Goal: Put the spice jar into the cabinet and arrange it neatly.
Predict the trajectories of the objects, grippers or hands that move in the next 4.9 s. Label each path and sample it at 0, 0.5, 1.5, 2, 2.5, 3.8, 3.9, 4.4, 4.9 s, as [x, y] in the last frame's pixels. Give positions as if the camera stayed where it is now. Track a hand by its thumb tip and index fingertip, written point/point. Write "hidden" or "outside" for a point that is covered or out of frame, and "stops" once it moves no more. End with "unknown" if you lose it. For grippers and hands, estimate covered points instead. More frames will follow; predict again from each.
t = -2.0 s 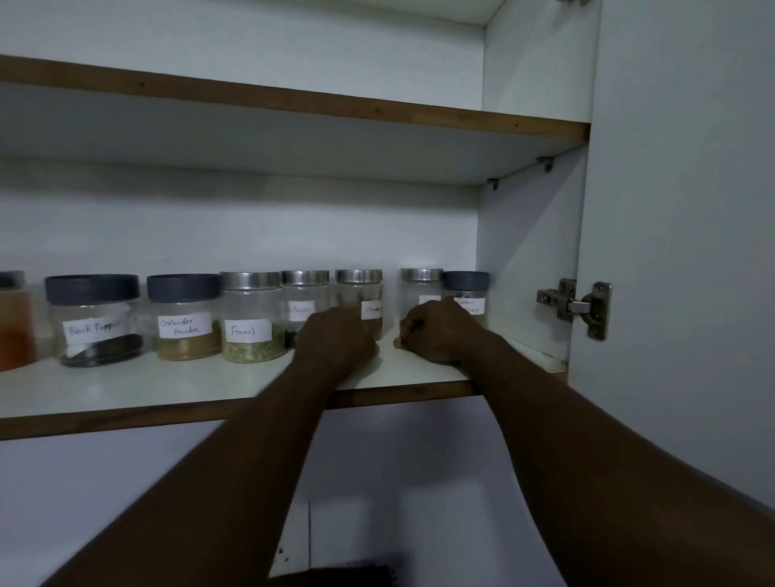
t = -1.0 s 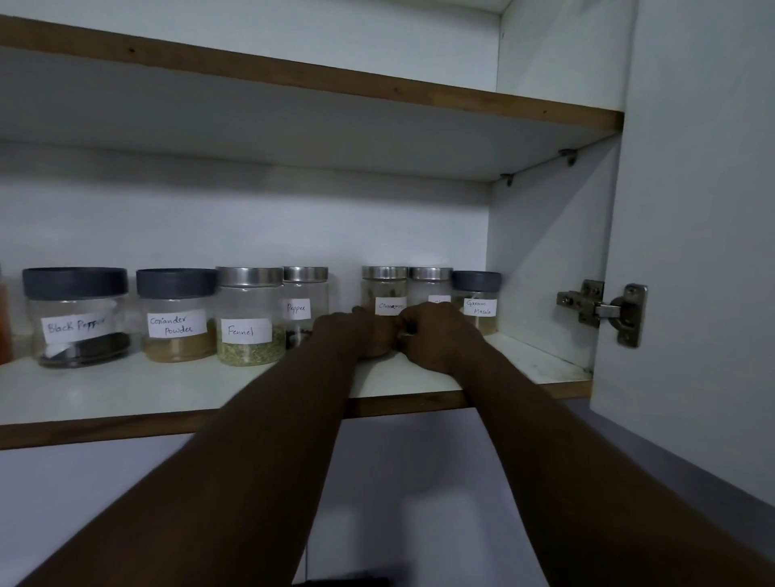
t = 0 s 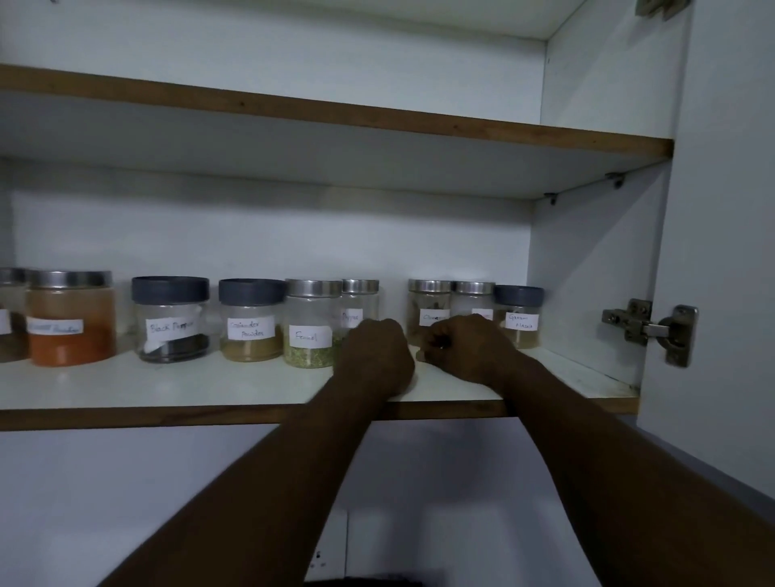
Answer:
steel-lid black pepper jar: [360, 310] [355, 316] [383, 314] stops
steel-lid fennel jar: [312, 323] [312, 323] [312, 323] [312, 323] [293, 317] [336, 310] stops
dark-lid coriander powder jar: [252, 320] [252, 320] [252, 320] [252, 320] [252, 320] [252, 320] [241, 311] [244, 315] [285, 313]
left hand: [403, 353]/[390, 347] [351, 349]/[331, 334] [372, 349]/[361, 330] [364, 354]/[352, 350] [269, 354]/[241, 318] [298, 357]/[284, 353] [265, 355]/[254, 348] [218, 349]/[198, 329] [253, 350]/[246, 335]
right hand: [419, 353]/[430, 356] [376, 354]/[405, 320] [379, 346]/[388, 324] [375, 351]/[388, 351] [300, 368]/[314, 315] [305, 355]/[327, 355] [299, 356]/[319, 359] [276, 356]/[293, 340] [258, 356]/[275, 316]

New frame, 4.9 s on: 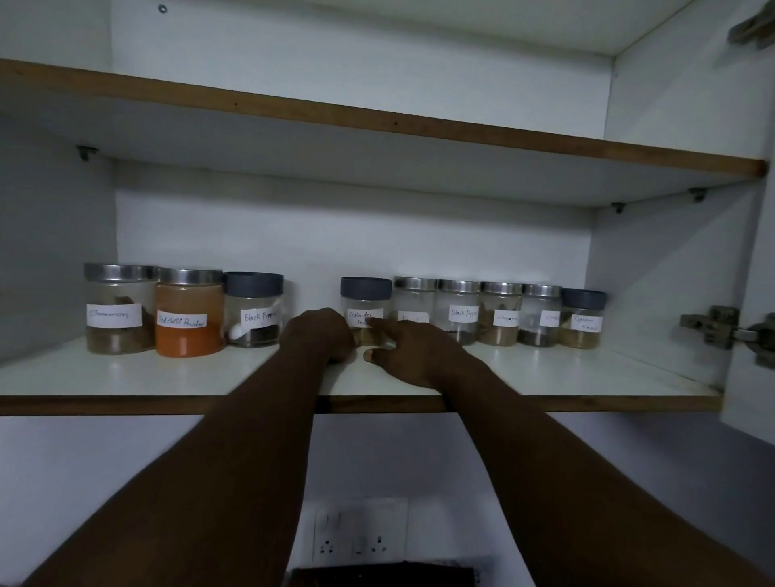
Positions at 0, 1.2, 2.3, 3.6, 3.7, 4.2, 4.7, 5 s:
dark-lid black pepper jar: [253, 309] [258, 305] [316, 306] stops
red chilli powder jar: [189, 312] [189, 312] [189, 312] [235, 306] [246, 307] [264, 303] [248, 303] [261, 301]
left hand: [349, 346]/[335, 332] [288, 348]/[240, 316] [291, 338]/[287, 301] [215, 355]/[206, 312] [226, 358]/[226, 314] [242, 347]/[234, 307] [229, 351]/[225, 300] [257, 308]/[245, 244]
right hand: [364, 351]/[369, 314] [332, 350]/[329, 345] [288, 346]/[306, 302] [202, 352]/[233, 301] [204, 351]/[233, 304] [228, 350]/[239, 327] [215, 356]/[236, 345] [220, 351]/[237, 347]

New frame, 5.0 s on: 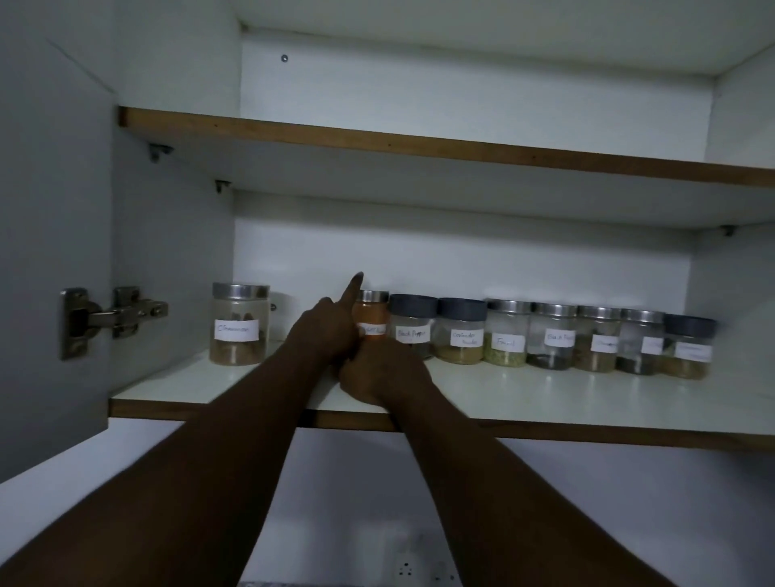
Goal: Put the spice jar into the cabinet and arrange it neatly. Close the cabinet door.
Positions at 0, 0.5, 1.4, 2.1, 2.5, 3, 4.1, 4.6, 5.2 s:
large steel-lid cinnamon jar: [239, 323] [239, 323] [247, 323] [291, 322] [324, 321] stops
left hand: [366, 328]/[357, 268] [375, 335]/[364, 282] [234, 358]/[216, 339] [282, 354]/[271, 339] [300, 364]/[297, 330] [311, 346]/[298, 327] [251, 402]/[249, 407] outside unknown
right hand: [340, 369]/[351, 365] [342, 362]/[354, 364] [327, 366]/[343, 367] [272, 361]/[310, 309] [297, 359]/[316, 350] [295, 356]/[308, 360] [302, 429]/[324, 390] outside unknown

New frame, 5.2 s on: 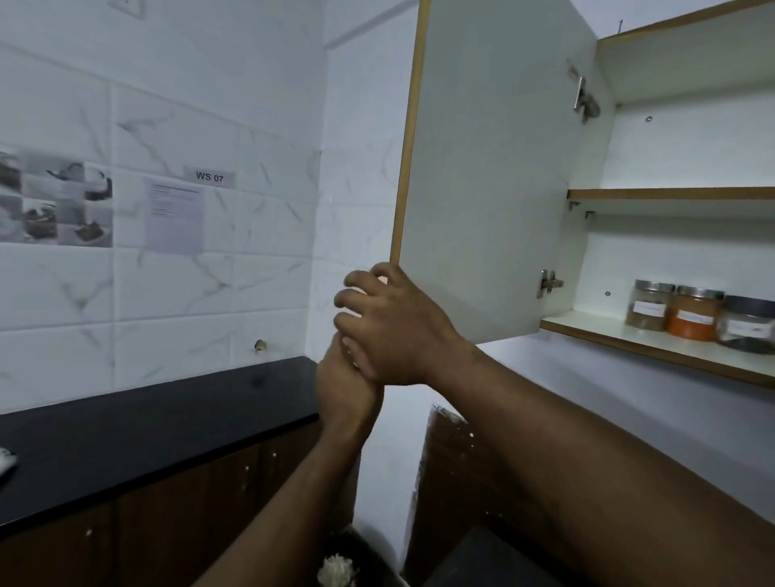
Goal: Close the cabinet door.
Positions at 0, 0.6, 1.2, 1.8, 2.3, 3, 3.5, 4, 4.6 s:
wood-grain cabinet door with white inside: [490, 163] [566, 176] outside outside outside stops
left hand: [365, 348]/[364, 344] [544, 367]/[515, 378] outside outside outside outside unknown
right hand: [351, 337]/[352, 324] [538, 277]/[560, 287] outside outside outside outside unknown

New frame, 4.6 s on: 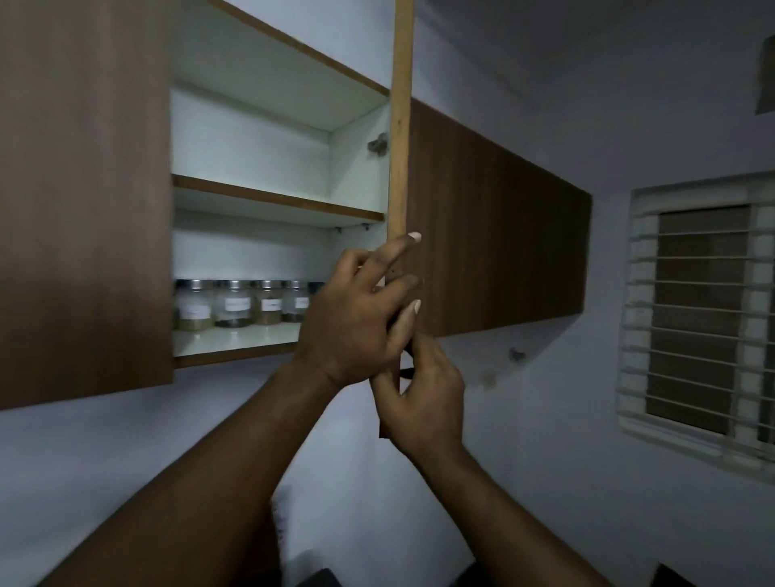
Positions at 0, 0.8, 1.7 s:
wood-grain cabinet door with white inside: [398, 194] [308, 196] [305, 201]
left hand: [413, 301]/[414, 282] [187, 359]/[185, 287] [175, 367]/[181, 300]
right hand: [376, 351]/[388, 324] [181, 345]/[214, 286] [210, 343]/[220, 298]

